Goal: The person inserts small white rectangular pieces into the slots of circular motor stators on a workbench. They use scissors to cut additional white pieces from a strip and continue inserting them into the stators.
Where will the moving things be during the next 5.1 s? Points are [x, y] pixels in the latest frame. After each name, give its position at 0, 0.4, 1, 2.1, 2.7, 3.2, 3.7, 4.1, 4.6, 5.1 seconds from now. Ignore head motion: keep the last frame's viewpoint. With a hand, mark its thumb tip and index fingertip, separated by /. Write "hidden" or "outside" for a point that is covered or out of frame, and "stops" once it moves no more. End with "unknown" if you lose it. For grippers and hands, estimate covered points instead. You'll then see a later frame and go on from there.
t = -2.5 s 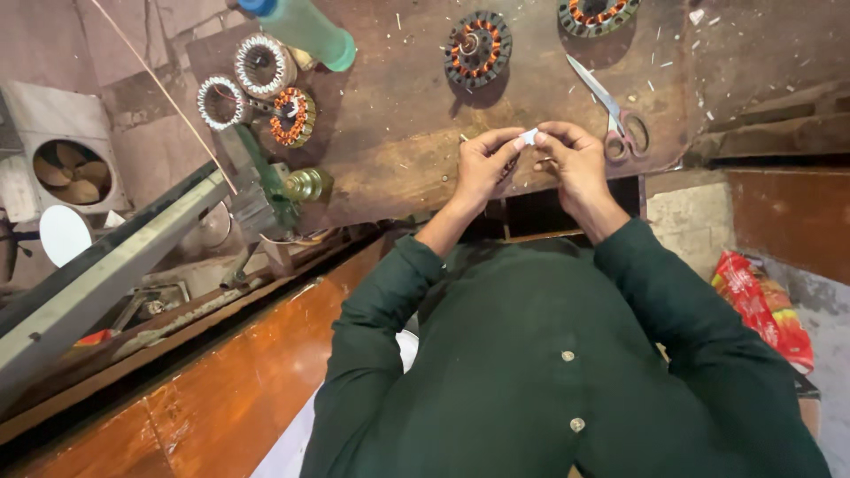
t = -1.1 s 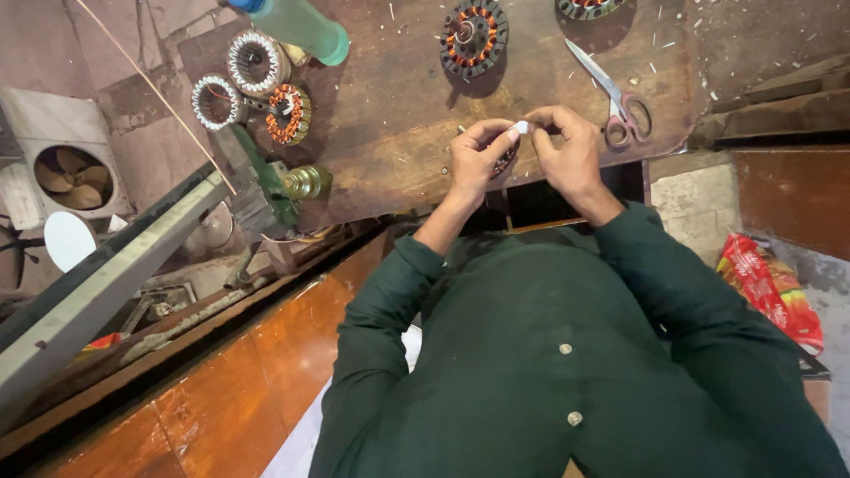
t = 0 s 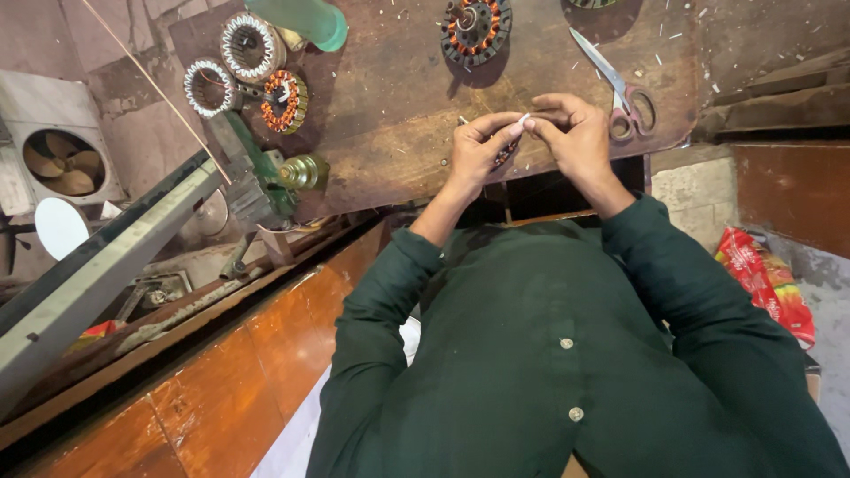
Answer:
dark stator with copper windings and shaft: [503, 150] [503, 150] [503, 150] [499, 143] [485, 141] [489, 144] [488, 142] [491, 142] [491, 141] [497, 171]
small white insulation piece: [525, 121] [525, 121] [523, 122] [571, 114] [494, 146] [494, 140] [500, 136] [497, 137] hidden hidden
left hand: [517, 127]/[523, 118] [515, 124]/[519, 116] [517, 130]/[516, 120] [496, 147]/[492, 126] [494, 147]/[492, 126] [496, 146]/[494, 125] [496, 142]/[496, 128] [496, 140]/[494, 127] [498, 142]/[499, 124] [503, 182]/[504, 161]
right hand: [530, 122]/[536, 103] [536, 119]/[529, 113] [526, 119]/[523, 116] [579, 108]/[576, 103] [504, 146]/[498, 143] [502, 142]/[496, 140] [511, 139]/[508, 131] [507, 138]/[503, 133] [507, 137]/[497, 131] [515, 177]/[509, 149]

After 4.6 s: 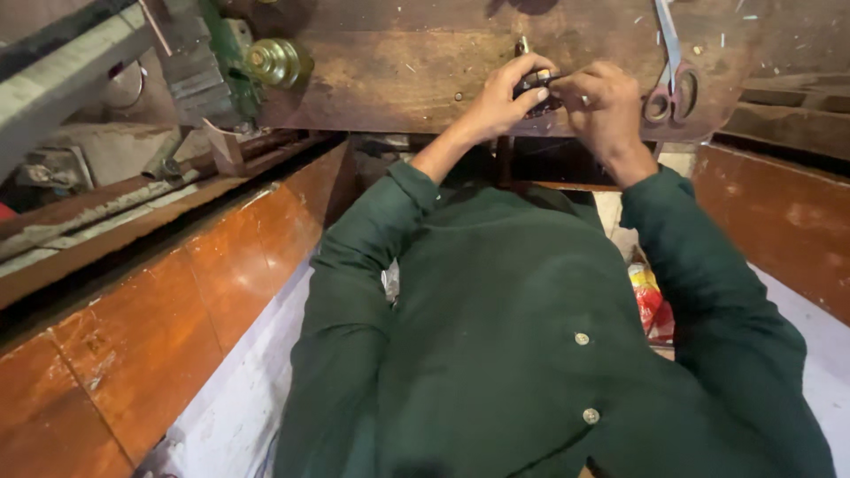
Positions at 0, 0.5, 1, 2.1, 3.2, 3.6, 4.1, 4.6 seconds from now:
dark stator with copper windings and shaft: [537, 90] [536, 131] [537, 138] [535, 85] [534, 88] [533, 94] [539, 86] [538, 123]
small white insulation piece: hidden hidden hidden [638, 61] [557, 88] [550, 87] hidden hidden
left hand: [541, 93]/[549, 72] [537, 144]/[545, 119] [533, 150]/[543, 125] [536, 88]/[536, 59] [536, 95]/[543, 69] [539, 96]/[541, 77] [541, 91]/[541, 74] [539, 137]/[548, 112]
right hand: [560, 91]/[553, 82] [552, 141]/[559, 107] [553, 142]/[555, 119] [638, 67]/[639, 50] [564, 100]/[562, 92] [560, 94]/[561, 83] [560, 93]/[553, 87] [556, 130]/[566, 92]

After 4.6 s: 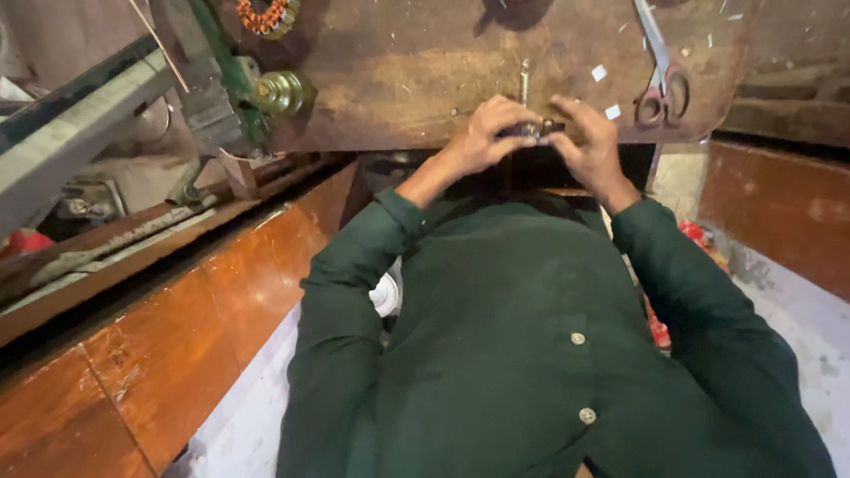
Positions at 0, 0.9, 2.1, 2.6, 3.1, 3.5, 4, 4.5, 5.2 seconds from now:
dark stator with copper windings and shaft: [529, 129] [527, 90] [531, 92] [520, 98] stops
small white insulation piece: [599, 73] [599, 73] [608, 59] [545, 93] [539, 97] [528, 101] [532, 99] [531, 92] [534, 92]
left hand: [530, 142]/[537, 118] [531, 95]/[535, 67] [523, 99]/[528, 66] [517, 86]/[514, 56] [527, 110]/[526, 68] [519, 106]/[526, 77] [518, 106]/[523, 78] [524, 96]/[521, 80] [525, 99]/[527, 78]
right hand: [547, 135]/[553, 98] [551, 94]/[554, 79] [609, 65]/[616, 65] [553, 101]/[557, 93] [550, 102]/[550, 95] [539, 103]/[535, 98] [544, 107]/[539, 101] [545, 97]/[539, 91] [539, 95]/[542, 84]

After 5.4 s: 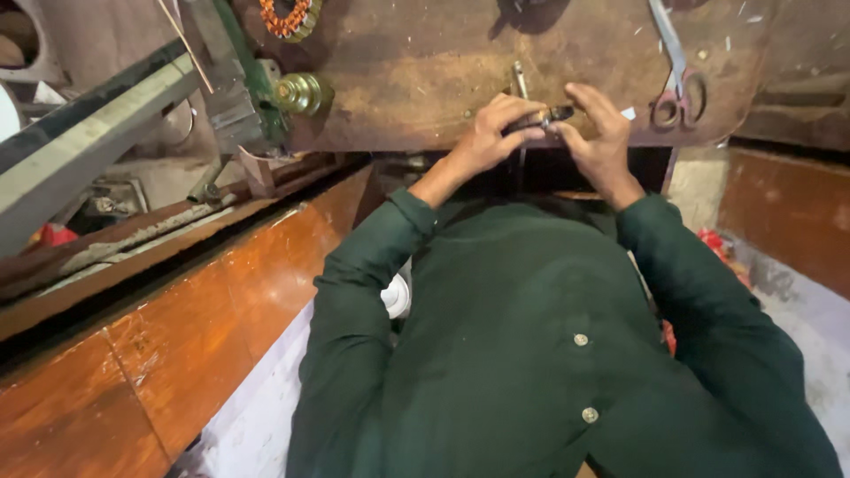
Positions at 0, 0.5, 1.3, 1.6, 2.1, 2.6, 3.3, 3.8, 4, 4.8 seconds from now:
dark stator with copper windings and shaft: [534, 121] [534, 150] [546, 133] [539, 88] [547, 90] [555, 87] [552, 97] [559, 88] [559, 87] outside
left hand: [537, 135]/[539, 106] [533, 165]/[530, 139] [547, 160]/[562, 134] [540, 152]/[500, 80] [539, 140]/[506, 68] [544, 129]/[512, 60] [544, 134]/[511, 64] [543, 133]/[512, 65] [539, 137]/[516, 71] [503, 124]/[477, 64]
right hand: [556, 125]/[571, 90] [558, 158]/[557, 133] [544, 113]/[545, 116] [551, 99]/[559, 77] [536, 122]/[549, 71] [531, 101]/[580, 51] [533, 113]/[569, 54] [536, 94]/[592, 53] [532, 92]/[579, 55] outside

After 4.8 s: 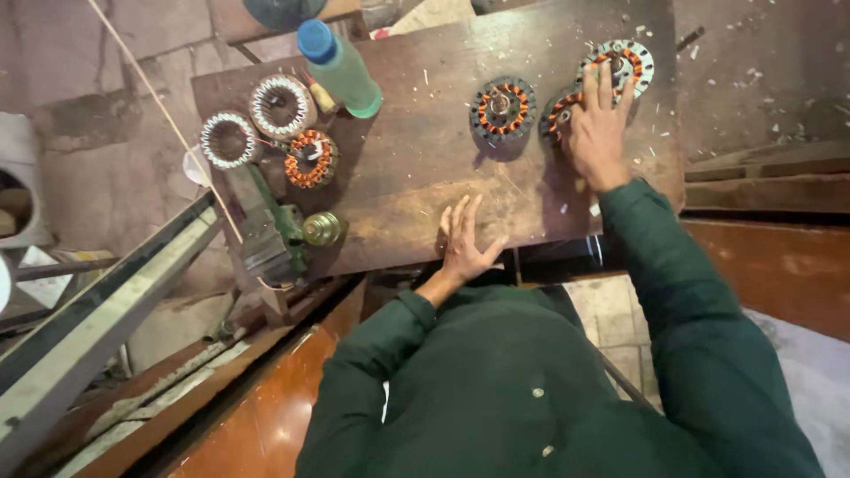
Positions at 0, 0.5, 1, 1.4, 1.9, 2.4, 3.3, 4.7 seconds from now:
dark stator with copper windings and shaft: [568, 117] [600, 114] stops
dark stator with copper windings and shaft: [502, 110] [502, 110] [535, 158] [539, 207] [607, 224] stops
scissors with pink handles: [628, 183] [628, 183] [628, 183] [628, 183] [628, 183] [628, 183] [565, 233] [617, 198]
small white insulation piece: [595, 210] [589, 211] [582, 212] [577, 212] [557, 212] [559, 204] [553, 193] [563, 205]
left hand: [504, 240]/[478, 196] [496, 156]/[467, 128] [513, 125]/[509, 136] [507, 174]/[512, 193] [560, 214]/[560, 211] [561, 209]/[560, 205] [558, 200]/[559, 190] [567, 210]/[568, 197]
right hand: [571, 119]/[581, 114] [610, 194]/[611, 184] [598, 253]/[603, 236] [594, 214]/[592, 210] [575, 217]/[566, 211] [601, 202]/[595, 196] [564, 268]/[581, 213] [582, 207]/[575, 202]

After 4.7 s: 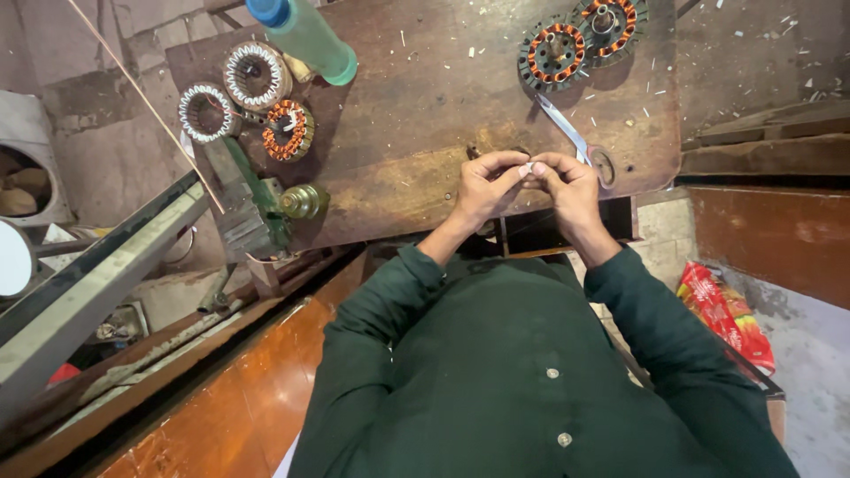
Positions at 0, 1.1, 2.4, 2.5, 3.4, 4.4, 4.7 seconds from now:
dark stator with copper windings and shaft: [513, 165] [489, 175] [474, 183] [474, 184] [475, 183] [497, 206] [498, 203]
small white insulation piece: [529, 166] [508, 187] [501, 180] [502, 180] hidden hidden hidden
left hand: [522, 168]/[525, 156] [496, 186]/[494, 162] [499, 189]/[499, 167] [498, 188]/[498, 169] [501, 181]/[497, 169] [508, 230]/[512, 208] [509, 231]/[511, 208]
right hand: [538, 165]/[531, 161] [516, 190]/[513, 184] [512, 184]/[507, 177] [513, 184]/[509, 175] [514, 184]/[509, 176] [525, 221]/[519, 200] [523, 219]/[517, 202]

